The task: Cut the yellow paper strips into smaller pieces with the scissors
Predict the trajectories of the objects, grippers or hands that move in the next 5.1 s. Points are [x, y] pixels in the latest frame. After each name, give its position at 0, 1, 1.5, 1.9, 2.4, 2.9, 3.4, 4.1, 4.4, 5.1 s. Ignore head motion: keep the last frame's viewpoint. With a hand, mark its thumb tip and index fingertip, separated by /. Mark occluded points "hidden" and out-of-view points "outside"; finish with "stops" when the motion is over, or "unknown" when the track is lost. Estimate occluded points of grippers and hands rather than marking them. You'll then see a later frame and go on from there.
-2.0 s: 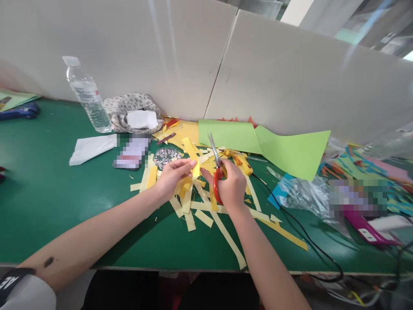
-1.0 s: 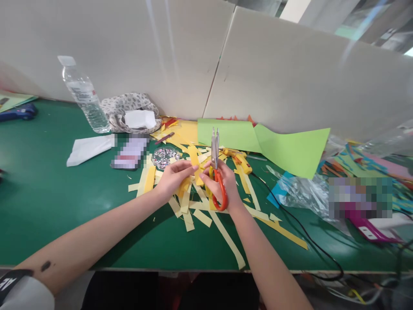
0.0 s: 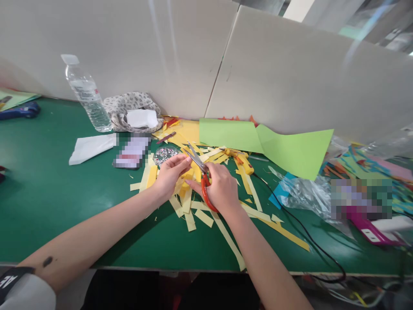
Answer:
scissors with orange and yellow handles: [205, 175] [206, 174] [206, 174] [206, 174] [207, 174] [211, 171] [207, 173] [207, 173] [208, 173] [214, 170]
left hand: [191, 159]/[188, 160] [192, 159]/[190, 161] [192, 159]/[190, 160] [192, 160]/[191, 161] [192, 160]/[191, 161] [194, 161]/[192, 164] [196, 164]/[196, 167] [196, 164]/[197, 167] [196, 164]/[197, 166] [195, 161]/[193, 164]
right hand: [191, 179]/[203, 169] [192, 180]/[204, 171] [193, 181]/[205, 172] [193, 181]/[206, 173] [194, 179]/[206, 172] [198, 175]/[209, 161] [195, 178]/[206, 168] [195, 180]/[206, 171] [197, 179]/[206, 171] [207, 172]/[212, 162]

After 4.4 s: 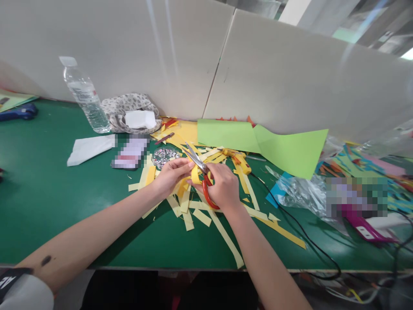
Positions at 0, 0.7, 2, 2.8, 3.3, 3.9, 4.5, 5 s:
scissors with orange and yellow handles: [205, 173] [211, 170] [205, 173] [210, 173] [212, 172] [211, 172] [239, 164] [229, 166]
bright yellow paper strip: [195, 172] [193, 172] [195, 174] [193, 171] [194, 169] [194, 166] [209, 165] [206, 172]
left hand: [194, 164]/[195, 166] [192, 161]/[191, 164] [195, 165]/[195, 169] [191, 161]/[188, 163] [191, 160]/[190, 162] [190, 159]/[187, 162] [200, 178]/[198, 176] [202, 180]/[203, 180]
right hand: [195, 178]/[204, 171] [204, 172]/[209, 162] [201, 177]/[204, 171] [198, 178]/[202, 169] [201, 176]/[205, 169] [198, 178]/[203, 169] [222, 160]/[231, 157] [212, 166]/[219, 162]

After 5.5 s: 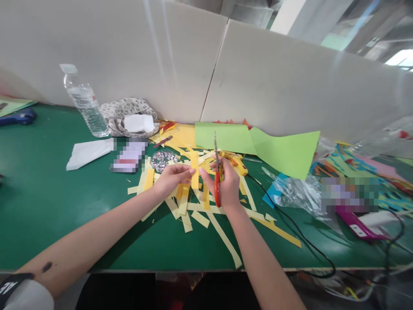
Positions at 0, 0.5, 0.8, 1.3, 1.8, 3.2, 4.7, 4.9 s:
scissors with orange and yellow handles: [217, 171] [200, 174] [200, 174] [199, 175] [199, 176] [200, 175] [231, 166] [233, 166]
bright yellow paper strip: [195, 171] [190, 171] [192, 170] [191, 171] [191, 171] [188, 166] [185, 182] [185, 182]
left hand: [196, 171]/[195, 172] [185, 161]/[182, 161] [187, 162]/[185, 163] [187, 163]/[184, 163] [187, 164]/[186, 164] [187, 164]/[186, 165] [182, 164]/[179, 166] [186, 162]/[183, 166]
right hand: [203, 171]/[212, 159] [187, 180]/[201, 160] [189, 178]/[200, 166] [190, 178]/[200, 172] [188, 179]/[199, 173] [190, 179]/[200, 174] [217, 162]/[222, 161] [220, 161]/[223, 164]

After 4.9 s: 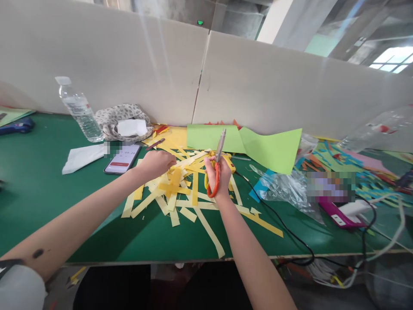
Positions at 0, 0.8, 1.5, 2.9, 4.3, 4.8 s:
scissors with orange and yellow handles: [217, 164] [226, 163] [226, 163] [208, 166] [214, 164] [196, 174]
pale yellow paper strip: [190, 161] [194, 158] [185, 160] [181, 177] [186, 161] [171, 161]
left hand: [174, 162]/[173, 166] [191, 163]/[186, 160] [187, 149]/[183, 144] [181, 171]/[180, 170] [182, 185]/[183, 181] [174, 168]/[172, 169]
right hand: [205, 160]/[208, 162] [214, 158]/[218, 158] [215, 160]/[218, 158] [192, 168]/[199, 161] [200, 166]/[205, 160] [182, 178]/[185, 170]

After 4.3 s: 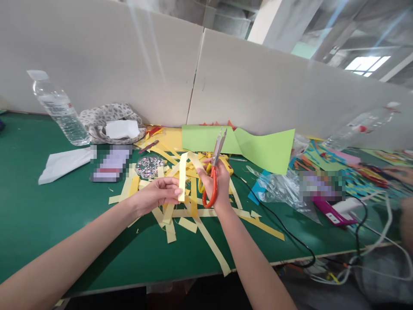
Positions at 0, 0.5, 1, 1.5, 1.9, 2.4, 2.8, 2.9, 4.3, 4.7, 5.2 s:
scissors with orange and yellow handles: [214, 168] [195, 180] [197, 175] [194, 174] [196, 174] [196, 173] [197, 172] [196, 173] [193, 176] [209, 168] [210, 167]
pale yellow paper strip: [184, 165] [169, 167] [172, 171] [173, 176] [175, 175] [174, 172] [175, 171] [174, 169] [168, 173] [177, 169] [179, 171]
left hand: [180, 192]/[182, 187] [171, 173]/[169, 174] [177, 181]/[173, 169] [174, 176]/[166, 168] [174, 177]/[170, 165] [174, 177]/[168, 165] [176, 179]/[170, 168] [177, 179]/[170, 170] [161, 163]/[154, 162] [163, 164]/[161, 166] [165, 168]/[161, 171]
right hand: [199, 170]/[204, 164] [180, 184]/[183, 175] [179, 182]/[188, 173] [179, 184]/[186, 174] [179, 184]/[187, 173] [181, 183]/[188, 172] [180, 183]/[188, 171] [179, 183]/[188, 171] [178, 186]/[184, 174] [193, 171]/[201, 163] [194, 169]/[203, 163]

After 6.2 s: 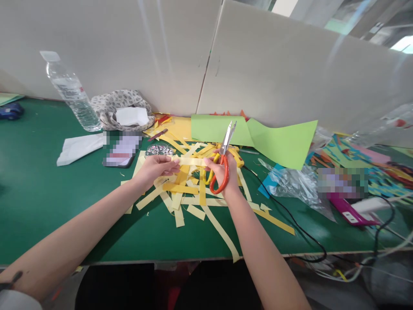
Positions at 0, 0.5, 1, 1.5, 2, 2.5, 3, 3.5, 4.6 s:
scissors with orange and yellow handles: [222, 157] [221, 156] [221, 156] [222, 157] [221, 157] [220, 159] [211, 162] [210, 162] [195, 171]
pale yellow paper strip: [190, 161] [190, 161] [189, 161] [189, 161] [188, 161] [181, 159] [180, 155] [175, 151] [164, 146]
left hand: [179, 161]/[175, 164] [179, 160]/[173, 160] [179, 162]/[177, 159] [178, 158]/[176, 160] [176, 155]/[175, 159] [187, 166]/[186, 169] [184, 162]/[183, 165] [186, 166]/[180, 166] [178, 158]/[174, 159]
right hand: [204, 158]/[214, 153] [204, 160]/[212, 152] [205, 160]/[212, 153] [205, 160]/[213, 152] [204, 161]/[212, 154] [201, 160]/[211, 154] [192, 166]/[202, 158] [191, 166]/[202, 157] [183, 178]/[190, 164]

